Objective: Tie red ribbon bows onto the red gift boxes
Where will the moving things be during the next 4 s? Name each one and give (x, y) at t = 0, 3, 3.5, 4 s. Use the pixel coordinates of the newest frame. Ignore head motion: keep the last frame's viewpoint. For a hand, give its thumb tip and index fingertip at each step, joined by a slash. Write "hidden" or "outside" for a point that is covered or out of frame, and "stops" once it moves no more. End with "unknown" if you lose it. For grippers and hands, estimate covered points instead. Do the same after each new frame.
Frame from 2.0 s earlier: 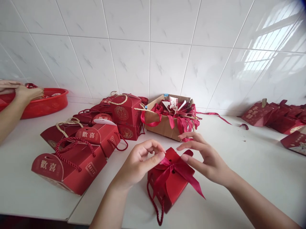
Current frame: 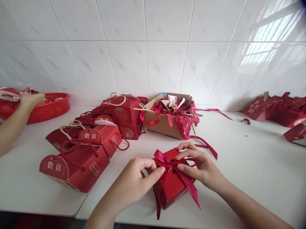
red gift box with ribbon bow and red cord handles: (174, 177) (237, 124) stops
red gift box with gold rope handles: (124, 109) (124, 109) (120, 106) (157, 152)
left hand: (165, 167)/(157, 183) (126, 118)/(101, 97) (124, 110)/(92, 93) (154, 155)/(149, 142)
right hand: (178, 166)/(176, 162) (204, 95)/(194, 87) (202, 117)/(190, 110) (201, 119)/(190, 111)

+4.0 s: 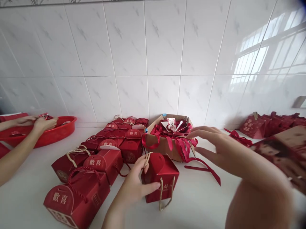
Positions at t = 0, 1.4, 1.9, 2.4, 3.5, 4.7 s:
red gift box with gold rope handles: (160, 177) (163, 183) (155, 184) (151, 185) (151, 187) (153, 187)
long red satin ribbon: hidden (176, 127) (178, 149) (181, 177) (172, 196) (184, 201)
left hand: (157, 182)/(153, 168) (158, 175)/(154, 168) (146, 178)/(149, 162) (143, 175)/(150, 166) (147, 172)/(152, 173) (142, 165)/(139, 164)
right hand: (197, 146)/(187, 139) (173, 126)/(171, 126) unknown

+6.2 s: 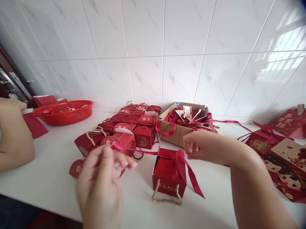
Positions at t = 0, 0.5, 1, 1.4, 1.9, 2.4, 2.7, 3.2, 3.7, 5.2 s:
red gift box with gold rope handles: (170, 173) (167, 173) (166, 175) (166, 175) (168, 176) (169, 178) (172, 179) (183, 176) (187, 171) (189, 171)
long red satin ribbon: (160, 155) (140, 163) (144, 162) (151, 159) (156, 159) (159, 160) (164, 159) (177, 153) (181, 153) (181, 153)
right hand: (190, 154)/(190, 154) (185, 159)/(184, 159) (196, 146)/(198, 147) (202, 148)/(197, 136) (212, 148)/(219, 150) (202, 132)/(194, 133) (195, 119)/(197, 127) (211, 103)/(214, 119) (208, 97)/(202, 106) (209, 95)/(205, 103)

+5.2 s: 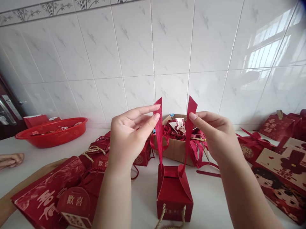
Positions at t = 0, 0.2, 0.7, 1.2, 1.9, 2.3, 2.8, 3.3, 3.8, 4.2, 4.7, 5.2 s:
red gift box with gold rope handles: (174, 193) (175, 194) (174, 191) (173, 189) (173, 191) (173, 193) (173, 194) (173, 193) (173, 194) (173, 193) (172, 198) (174, 211)
long red satin ribbon: (170, 173) (171, 173) (171, 171) (171, 171) (172, 132) (175, 132) (180, 132) (172, 139) (171, 139) (171, 138) (173, 133) (173, 170)
left hand: (161, 115)/(160, 107) (161, 115)/(160, 107) (162, 117)/(159, 114) (162, 116)/(149, 117) (173, 123)/(154, 100) (175, 125)/(163, 102) (175, 136)/(177, 126) (168, 140)/(170, 131) (168, 128)/(169, 128) (168, 126)/(169, 124) (165, 129)/(170, 114) (121, 157)/(132, 143)
right hand: (190, 115)/(189, 122) (191, 115)/(189, 121) (191, 115)/(190, 121) (190, 115)/(189, 122) (179, 127)/(176, 127) (180, 123)/(179, 131) (184, 125)/(183, 132) (179, 142)/(176, 151) (179, 139)/(175, 146) (179, 138)/(175, 145) (183, 135)/(177, 134) (228, 168)/(231, 175)

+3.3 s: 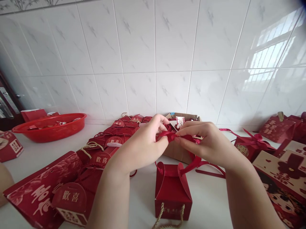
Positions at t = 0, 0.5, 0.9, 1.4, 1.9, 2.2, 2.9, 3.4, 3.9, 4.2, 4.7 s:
red gift box with gold rope handles: (173, 192) (173, 192) (172, 192) (172, 197) (173, 210) (173, 199) (173, 194) stops
long red satin ribbon: (173, 136) (172, 136) (172, 135) (174, 129) (173, 168) (175, 171) (174, 173) stops
left hand: (168, 137)/(171, 128) (169, 125)/(170, 125) (169, 123)/(169, 121) (166, 125)/(171, 111) (119, 153)/(131, 139) (124, 165)/(135, 161) (157, 164)/(156, 175) (159, 165)/(152, 183) (160, 173)/(156, 175) (160, 176)/(155, 177) (159, 177)/(154, 176)
right hand: (179, 140)/(177, 149) (180, 137)/(176, 143) (180, 135)/(176, 142) (185, 132)/(179, 131) (229, 167)/(232, 175) (226, 178)/(225, 174) (193, 167)/(191, 177) (190, 166)/(203, 187) (191, 166)/(208, 181) (191, 170)/(208, 182) (194, 167)/(209, 181)

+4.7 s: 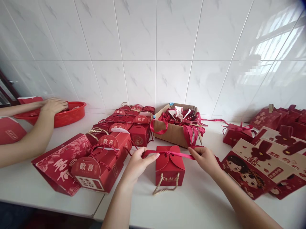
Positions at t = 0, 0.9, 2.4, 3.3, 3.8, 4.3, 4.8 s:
red gift box with gold rope handles: (170, 167) (170, 168) (175, 167) (176, 166) (175, 165) (177, 168) (163, 164)
long red satin ribbon: (169, 153) (169, 154) (174, 154) (175, 154) (176, 157) (175, 158) (162, 154)
left hand: (159, 153)/(154, 154) (159, 154)/(154, 155) (164, 156)/(153, 159) (163, 154)/(155, 156) (164, 158)/(162, 163) (168, 147)/(159, 156) (156, 141)/(146, 150)
right hand: (188, 148)/(200, 158) (193, 152)/(202, 159) (201, 149)/(209, 159) (190, 150)/(197, 158) (184, 152)/(183, 153) (187, 155)/(192, 165) (173, 155)/(185, 159)

